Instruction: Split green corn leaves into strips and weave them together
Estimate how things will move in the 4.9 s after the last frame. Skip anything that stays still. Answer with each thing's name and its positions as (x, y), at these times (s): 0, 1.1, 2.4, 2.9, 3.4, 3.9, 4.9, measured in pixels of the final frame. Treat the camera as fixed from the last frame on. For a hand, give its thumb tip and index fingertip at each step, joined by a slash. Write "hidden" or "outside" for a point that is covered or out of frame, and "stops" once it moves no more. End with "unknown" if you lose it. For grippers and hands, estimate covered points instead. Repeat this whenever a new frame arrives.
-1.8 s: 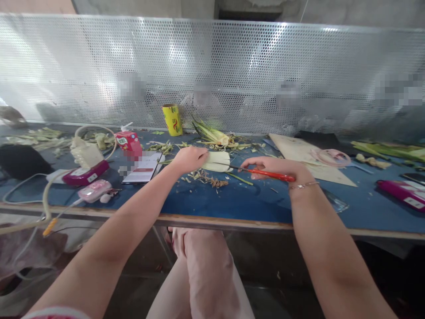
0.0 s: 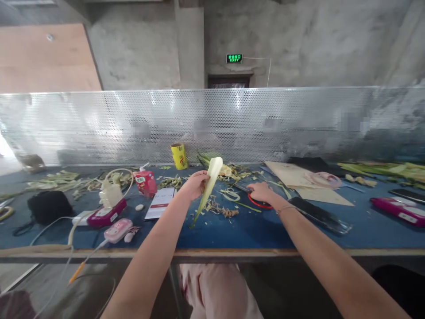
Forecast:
green corn leaf: (209, 187) (212, 205) (230, 205) (228, 195) (231, 198) (232, 207) (251, 178)
scissors with red and yellow handles: (255, 198) (266, 200) stops
left hand: (211, 178)/(210, 176) (211, 180)/(211, 179) (215, 181)/(212, 183) (209, 179)/(207, 181) (211, 178)/(207, 181) (217, 178)/(212, 182) (200, 177)/(200, 178)
right hand: (251, 197)/(246, 189) (214, 180)/(218, 183) (212, 182)/(213, 184) unknown

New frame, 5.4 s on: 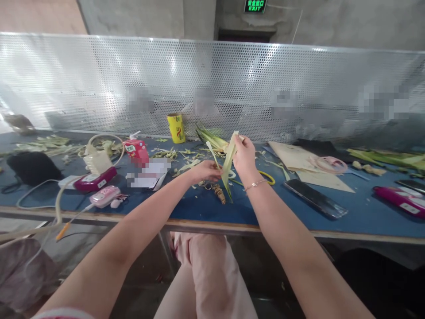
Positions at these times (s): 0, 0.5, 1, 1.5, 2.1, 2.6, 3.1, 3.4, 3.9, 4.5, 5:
green corn leaf: (228, 164) (224, 161) (214, 152) (221, 159) (212, 168) (211, 166) (214, 166) (213, 166) (210, 169) (220, 164) (213, 161)
left hand: (228, 173)/(224, 170) (224, 170)/(223, 168) (211, 153)/(215, 156) (211, 151)/(209, 154) (211, 156)/(209, 158) (213, 163)/(212, 161) (217, 167)/(215, 167) (219, 164)/(216, 164) (216, 163)/(214, 165) (223, 167)/(214, 167) (217, 166)/(215, 165)
right hand: (236, 134)/(235, 138) (234, 134)/(236, 131) (215, 159)/(217, 156) (217, 151)/(218, 148) (209, 168)/(208, 147) (209, 155)/(207, 146) (215, 159)/(215, 155) (218, 161)/(211, 149) (213, 167)/(204, 153) (219, 148)/(214, 152) (213, 164)/(213, 159)

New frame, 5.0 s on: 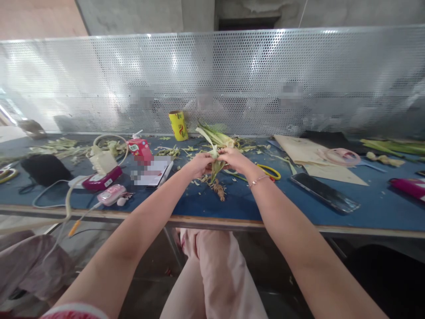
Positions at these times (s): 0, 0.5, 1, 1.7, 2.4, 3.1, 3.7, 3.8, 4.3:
green corn leaf: (215, 157) (222, 153) (217, 168) (217, 159) (212, 172) (216, 155) (219, 152) (221, 153) (229, 154)
left hand: (219, 162)/(217, 160) (215, 163)/(217, 164) (215, 163)/(215, 163) (216, 171)/(219, 167) (211, 166)/(217, 167) (217, 160)/(217, 153) (213, 157)/(215, 161) (214, 157)/(215, 162) (217, 160)/(218, 163)
right hand: (215, 160)/(215, 155) (221, 155)/(219, 156) (213, 157)/(210, 154) (215, 155)/(213, 151) (209, 159)/(212, 163) (216, 153)/(218, 153) (217, 152)/(221, 152) (218, 153)/(221, 153) (231, 144)/(234, 142)

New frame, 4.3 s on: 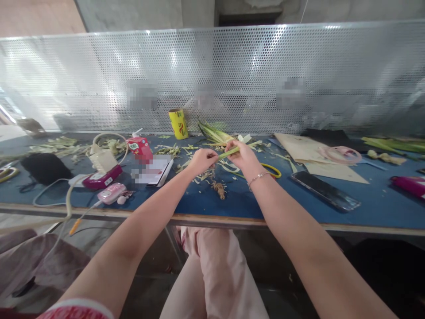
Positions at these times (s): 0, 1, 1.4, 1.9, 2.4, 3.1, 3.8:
green corn leaf: (229, 152) (211, 136) (217, 145) (215, 158) (216, 155) (223, 140) (223, 147)
left hand: (217, 159)/(218, 162) (202, 148)/(203, 150) (207, 153)/(204, 157) (211, 159)/(211, 162) (215, 160)/(216, 160) (205, 147)/(203, 149) (206, 149)/(204, 150)
right hand: (231, 142)/(234, 140) (212, 162)/(217, 164) (215, 168)/(215, 171) (213, 153)/(213, 152) (216, 152)/(216, 146) (214, 153)/(209, 152) (212, 154)/(210, 155)

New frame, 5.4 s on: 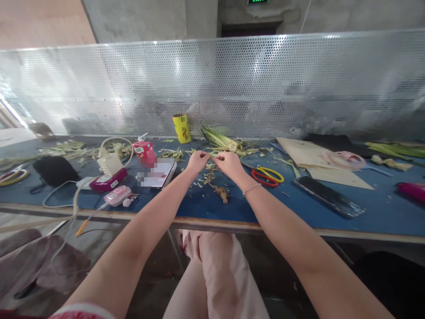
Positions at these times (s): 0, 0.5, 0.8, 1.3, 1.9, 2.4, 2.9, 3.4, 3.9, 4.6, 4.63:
right hand: (214, 160)/(213, 165) (214, 157)/(211, 156) (213, 156)/(210, 156) (215, 156)/(217, 157) (215, 158)/(215, 157) (219, 155)/(218, 155) (221, 156)/(216, 154) (219, 155)/(218, 154) (217, 155)/(217, 155) (218, 155)/(213, 153) (218, 155)/(213, 153)

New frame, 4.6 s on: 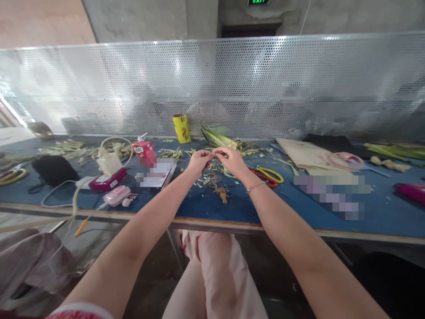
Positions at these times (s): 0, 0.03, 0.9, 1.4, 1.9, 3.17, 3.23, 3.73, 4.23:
right hand: (218, 155)/(213, 154) (217, 155)/(213, 154) (220, 153)/(220, 154) (220, 154)/(218, 153) (224, 156)/(213, 151) (213, 157)/(222, 163) (213, 158)/(222, 163) (205, 164)/(214, 171) (209, 164)/(218, 170)

